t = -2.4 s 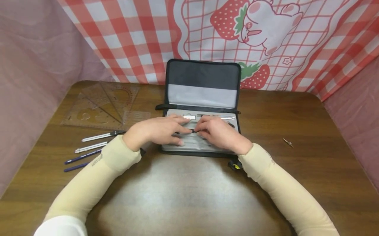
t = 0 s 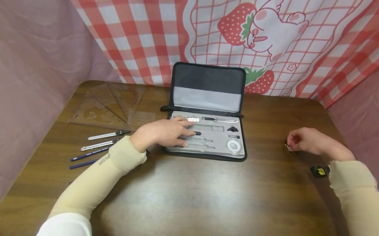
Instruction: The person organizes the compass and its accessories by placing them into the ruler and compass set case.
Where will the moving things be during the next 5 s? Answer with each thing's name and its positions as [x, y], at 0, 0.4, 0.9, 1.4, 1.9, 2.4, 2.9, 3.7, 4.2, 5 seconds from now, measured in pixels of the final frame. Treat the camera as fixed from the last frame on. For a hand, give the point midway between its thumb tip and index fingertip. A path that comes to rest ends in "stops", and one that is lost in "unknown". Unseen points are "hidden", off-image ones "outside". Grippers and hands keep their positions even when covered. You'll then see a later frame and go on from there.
small metal compass nib: [290, 148] [289, 147] [281, 147] [236, 130] [202, 124] [190, 114] [182, 114] [181, 118] stops
left hand: [195, 140] [194, 134] [194, 134] [204, 131] [204, 127] [190, 114] [183, 114] [179, 123] stops
right hand: [291, 147] [292, 148] [283, 146] [240, 132] [208, 124] [197, 115] [189, 115] [187, 119] stops

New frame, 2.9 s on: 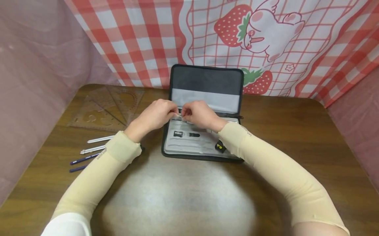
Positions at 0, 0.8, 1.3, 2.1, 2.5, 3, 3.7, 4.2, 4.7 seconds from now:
left hand: [181, 115] [178, 125] [178, 126] [179, 127] [179, 128] [179, 128] [181, 127] [139, 126] [116, 139]
right hand: [187, 117] [185, 120] [187, 119] [186, 121] [201, 118] [231, 132] [229, 140] stops

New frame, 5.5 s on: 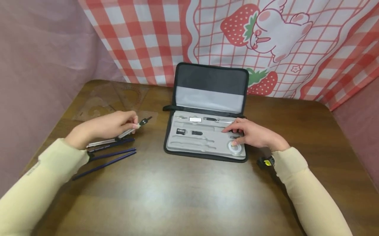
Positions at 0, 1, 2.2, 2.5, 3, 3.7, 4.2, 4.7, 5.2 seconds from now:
silver divider compass with black head: [134, 128] [198, 139] stops
left hand: [141, 126] [201, 139] [196, 142] [194, 148] [195, 148] stops
right hand: [230, 138] [231, 138] [214, 143] [210, 143] [209, 144] [211, 147] [210, 143] [209, 141] [210, 139]

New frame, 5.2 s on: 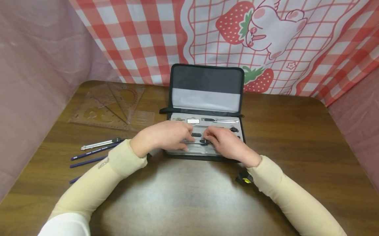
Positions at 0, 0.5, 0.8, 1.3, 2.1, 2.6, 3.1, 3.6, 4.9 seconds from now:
right hand: [208, 138] [209, 142] [208, 142] [207, 144] [210, 141] [207, 143] stops

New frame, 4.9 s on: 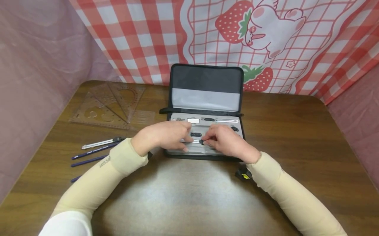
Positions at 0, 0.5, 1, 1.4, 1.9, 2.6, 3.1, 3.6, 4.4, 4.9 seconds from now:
silver drawing compass with black head: [105, 142] [105, 142] [105, 142] [105, 142] [105, 142] [110, 138] [149, 128] [188, 138] [197, 143] [193, 145]
left hand: [193, 147] [190, 151] [188, 150] [185, 147] [132, 134] [119, 137] [158, 128] [193, 137] [195, 144] [186, 143]

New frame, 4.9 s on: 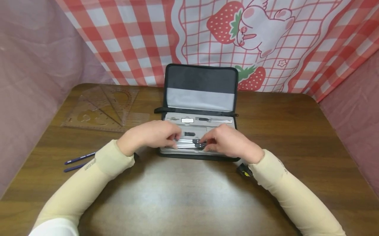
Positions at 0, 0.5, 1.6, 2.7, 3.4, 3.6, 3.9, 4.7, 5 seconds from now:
blue pencil with white lettering: [86, 156] [86, 156] [86, 156] [86, 156] [86, 156] [86, 156] [103, 155] [110, 127] [152, 125]
left hand: [180, 144] [180, 144] [181, 143] [179, 144] [131, 131] [126, 134] [123, 144] [137, 127] [174, 127]

